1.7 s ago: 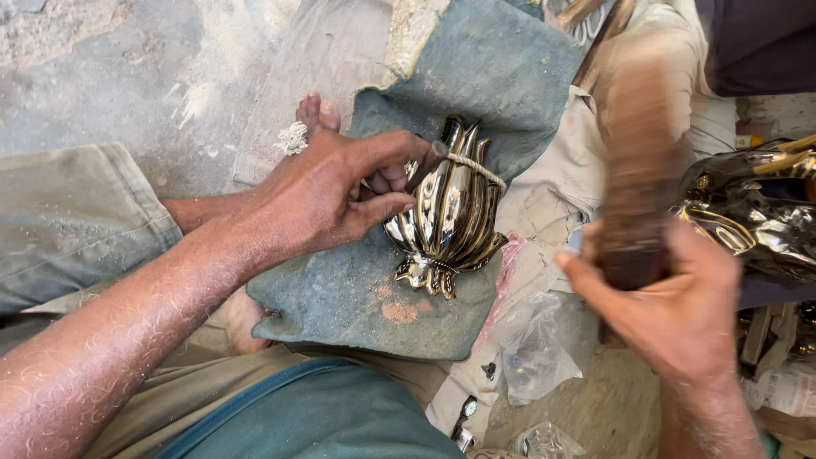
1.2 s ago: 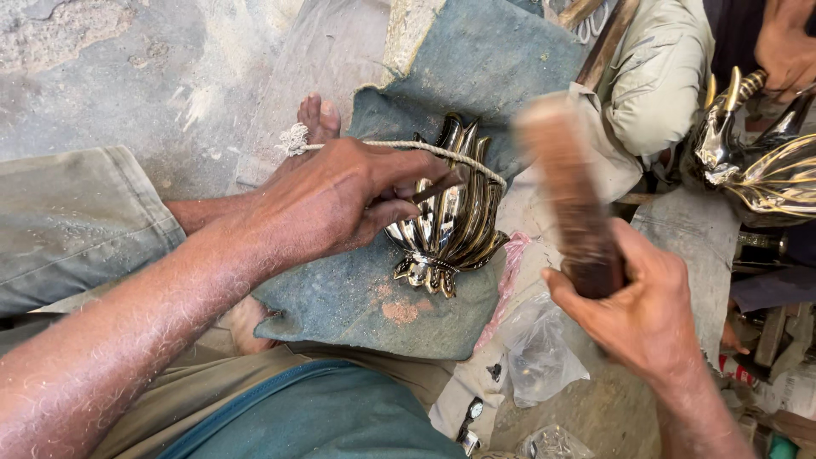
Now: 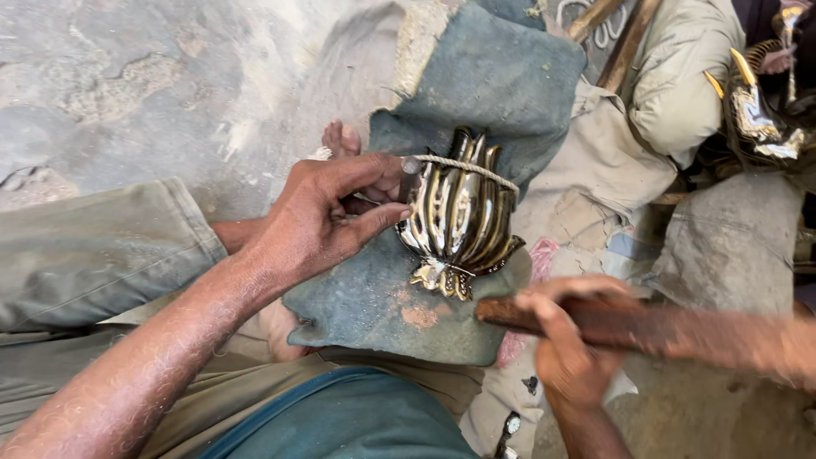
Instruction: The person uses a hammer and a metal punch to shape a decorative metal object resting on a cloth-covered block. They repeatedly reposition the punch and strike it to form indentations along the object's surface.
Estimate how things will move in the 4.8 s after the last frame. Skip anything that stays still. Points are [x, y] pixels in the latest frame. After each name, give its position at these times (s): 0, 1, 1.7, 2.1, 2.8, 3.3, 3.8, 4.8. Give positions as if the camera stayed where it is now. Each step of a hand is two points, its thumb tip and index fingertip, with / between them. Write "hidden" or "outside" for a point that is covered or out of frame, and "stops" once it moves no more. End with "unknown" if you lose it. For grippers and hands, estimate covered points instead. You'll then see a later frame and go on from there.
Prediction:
wooden mallet stick: [650, 331] [523, 188] [528, 242] [665, 260] [629, 187] [504, 265] [472, 359] [468, 394]
metal punch: [408, 179] [411, 179] [425, 209] [428, 207] [392, 187] [402, 227] [411, 175] hidden
shiny lotus-shaped metal ornament: [456, 214] [456, 214] [456, 214] [456, 214] [456, 214] [456, 214] [456, 214] [486, 222]
white knotted rope: [446, 162] [446, 162] [446, 162] [446, 162] [446, 162] [446, 162] [446, 162] [454, 221]
left hand: [397, 217]/[402, 174] [400, 220]/[411, 180] [409, 233]/[430, 193] [404, 239]/[427, 198] [389, 228]/[399, 189] [388, 244]/[402, 216] [395, 181]/[416, 165] [418, 251]/[415, 215]
right hand: [551, 293]/[591, 276] [580, 215]/[583, 179] [551, 294]/[577, 267] [554, 295]/[580, 284] [555, 283]/[587, 259] [524, 306]/[543, 283] [472, 365]/[490, 341] [463, 250]/[463, 229]

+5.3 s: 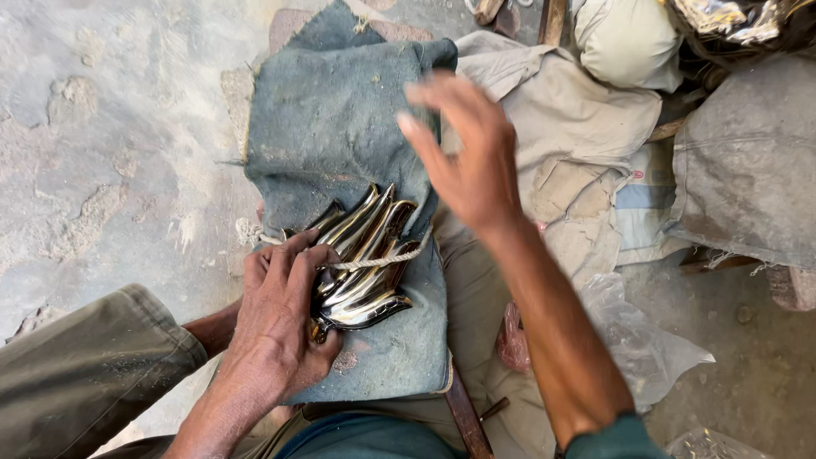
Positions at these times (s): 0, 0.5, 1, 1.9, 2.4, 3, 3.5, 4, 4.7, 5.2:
wooden mallet stick: [467, 416] [467, 416] [467, 416] [467, 416] [464, 373] [535, 280] [555, 243] [488, 179] [561, 157] [510, 228]
metal punch: hidden hidden hidden hidden [400, 217] [435, 183] [428, 187] [410, 190] [413, 194] [440, 213]
shiny lotus-shaped metal ornament: [357, 261] [353, 260] [333, 269] [341, 276] [350, 259] stops
white knotted rope: [357, 264] [357, 264] [353, 268] [343, 322] stops
rough stone block: [236, 108] [251, 128] stops
left hand: [330, 335]/[330, 243] [310, 321]/[328, 250] [318, 334]/[329, 259] [308, 336]/[301, 300] [378, 241]/[396, 220] [419, 215]/[440, 174] [417, 220]/[427, 183] [404, 226]/[403, 189] [413, 233]/[404, 194] [430, 239]/[447, 203]
right hand: [404, 124]/[410, 100] [345, 99]/[372, 80] [411, 264]/[412, 245] [463, 308]/[469, 280] [441, 388]/[461, 326] [523, 304]/[536, 259] [520, 301]/[529, 266] [548, 227]/[531, 199] [551, 224]/[554, 194] [547, 292]/[542, 257]

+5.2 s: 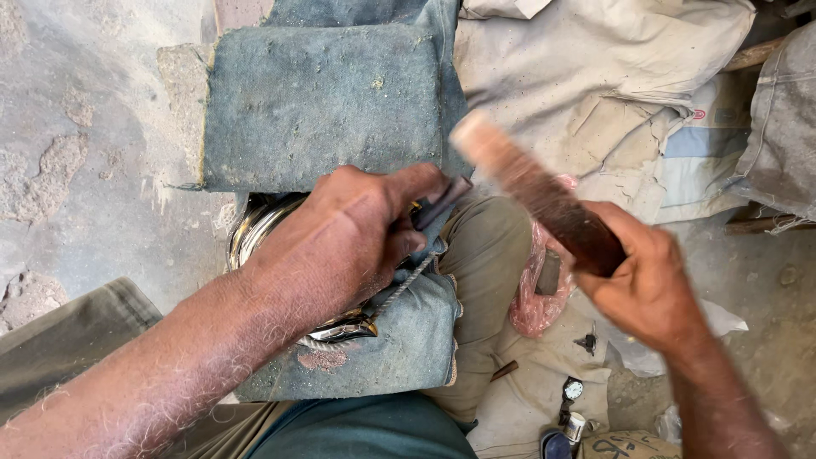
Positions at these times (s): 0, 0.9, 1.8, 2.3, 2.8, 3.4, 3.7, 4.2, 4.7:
wooden mallet stick: [538, 194] [544, 300] [578, 173] [597, 132] [629, 137] [513, 139] [639, 185] [534, 255] [520, 315]
metal punch: [441, 204] [468, 269] [415, 191] [409, 189] [396, 187] [372, 192] [396, 212] [441, 223] [455, 259]
left hand: [429, 240]/[450, 190] [420, 252]/[423, 262] [404, 238]/[408, 191] [400, 230]/[411, 172] [393, 226]/[389, 186] [382, 240]/[356, 205] [394, 254]/[395, 202] [406, 244]/[442, 203] [418, 248]/[465, 234]
right hand: [578, 270]/[576, 227] [514, 343]/[538, 322] [556, 250]/[569, 216] [564, 212]/[567, 169] [567, 181]/[577, 126] [591, 184]/[570, 150] [563, 255]/[581, 205] [526, 320]/[534, 292] [488, 359]/[506, 341]

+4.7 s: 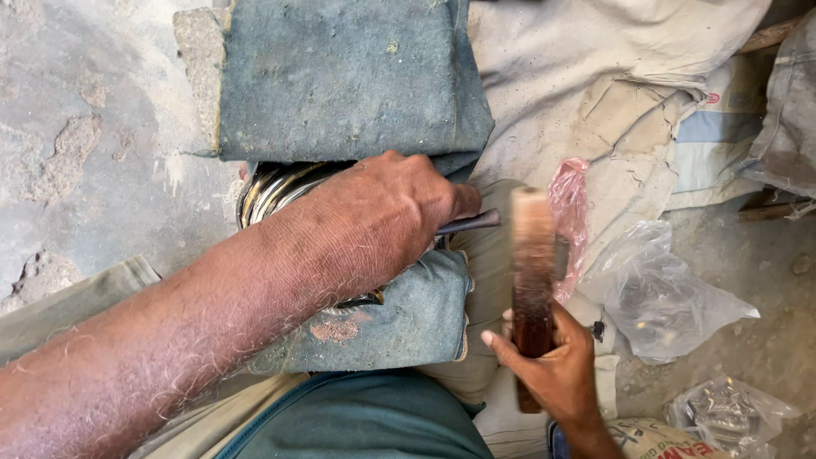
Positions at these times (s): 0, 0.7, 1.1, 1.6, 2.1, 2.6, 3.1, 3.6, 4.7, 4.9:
wooden mallet stick: [532, 291] [586, 279] [607, 209] [607, 200] [529, 170] [501, 88] [526, 143] [534, 231] [554, 294] [618, 249]
metal punch: [468, 223] [450, 178] [453, 178] [452, 178] [426, 161] [379, 166] [409, 174] [446, 207] [436, 181] [434, 172]
left hand: [431, 211]/[478, 199] [419, 213]/[456, 148] [429, 217]/[465, 161] [426, 212]/[461, 157] [400, 199]/[416, 168] [387, 215]/[362, 175] [397, 218]/[399, 176] [412, 227]/[451, 188] [415, 209]/[446, 160] [400, 211]/[435, 149]
right hand: [497, 337]/[516, 320] [527, 322]/[550, 295] [539, 275]/[559, 238] [560, 279]/[565, 249] [575, 234]/[567, 200] [575, 165]/[559, 120] [557, 233]/[567, 197] [525, 298]/[538, 270] [498, 336]/[517, 304] [518, 301]/[545, 268]

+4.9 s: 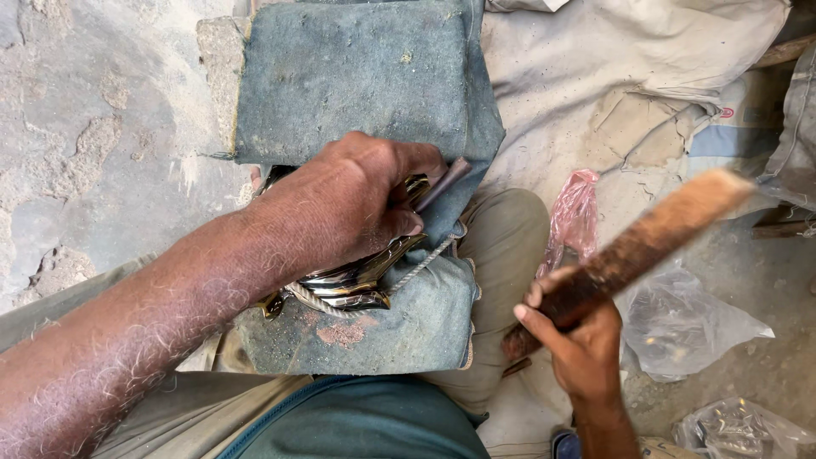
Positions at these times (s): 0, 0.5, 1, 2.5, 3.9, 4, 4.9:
wooden mallet stick: [625, 261] [584, 200] [555, 139] [583, 183] [535, 324] [556, 300] [601, 224]
metal punch: [441, 185] [441, 195] [421, 184] [419, 208] [459, 206] [447, 206] [446, 209]
left hand: [407, 222]/[442, 162] [405, 233]/[444, 185] [399, 235]/[400, 196] [405, 247]/[417, 194] [431, 225]/[464, 185] [409, 237]/[447, 181] [414, 249]/[445, 190]
right hand: [525, 312]/[551, 280] [548, 274]/[556, 221] [569, 245]/[557, 202] [563, 281]/[576, 255] [486, 361]/[500, 338] [508, 347]/[528, 313] [548, 301]/[556, 264]

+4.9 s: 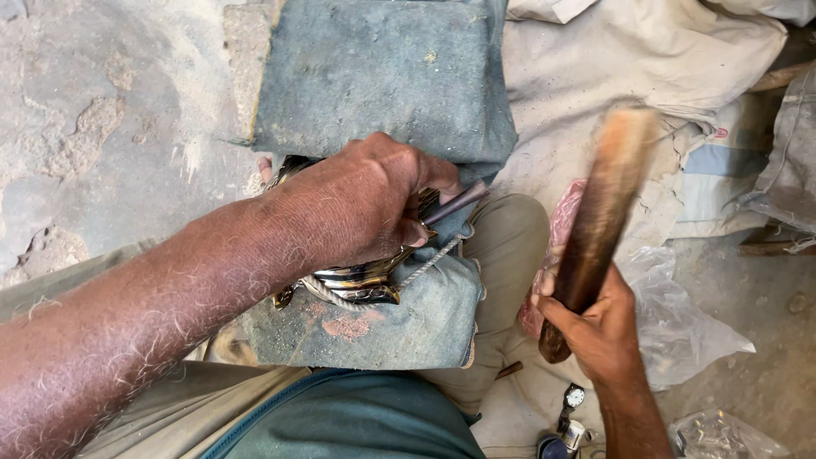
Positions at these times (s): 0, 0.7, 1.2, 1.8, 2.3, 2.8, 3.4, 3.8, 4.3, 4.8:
wooden mallet stick: [599, 229] [554, 168] [502, 158] [521, 177] [637, 219] [673, 182] [547, 294] [584, 323] [585, 326] [623, 227]
metal punch: [455, 204] [425, 186] [388, 181] [384, 216] [394, 216] [406, 198] [469, 242] [470, 259] [454, 213] [447, 199]
left hand: [421, 242]/[455, 186] [400, 228]/[421, 166] [384, 230]/[372, 195] [386, 257]/[373, 225] [404, 258]/[393, 221] [396, 248]/[402, 197] [425, 231]/[429, 235] [444, 234]/[467, 238] [428, 221]/[466, 193] [415, 241]/[454, 178]
right hand: [545, 303]/[554, 267] [581, 251]/[579, 193] [603, 229]/[576, 156] [628, 255]/[611, 186] [588, 308]/[622, 244] [582, 282]/[612, 250] [506, 344]/[522, 331] [490, 348]/[505, 343] [504, 351]/[520, 333] [545, 293]/[570, 256]

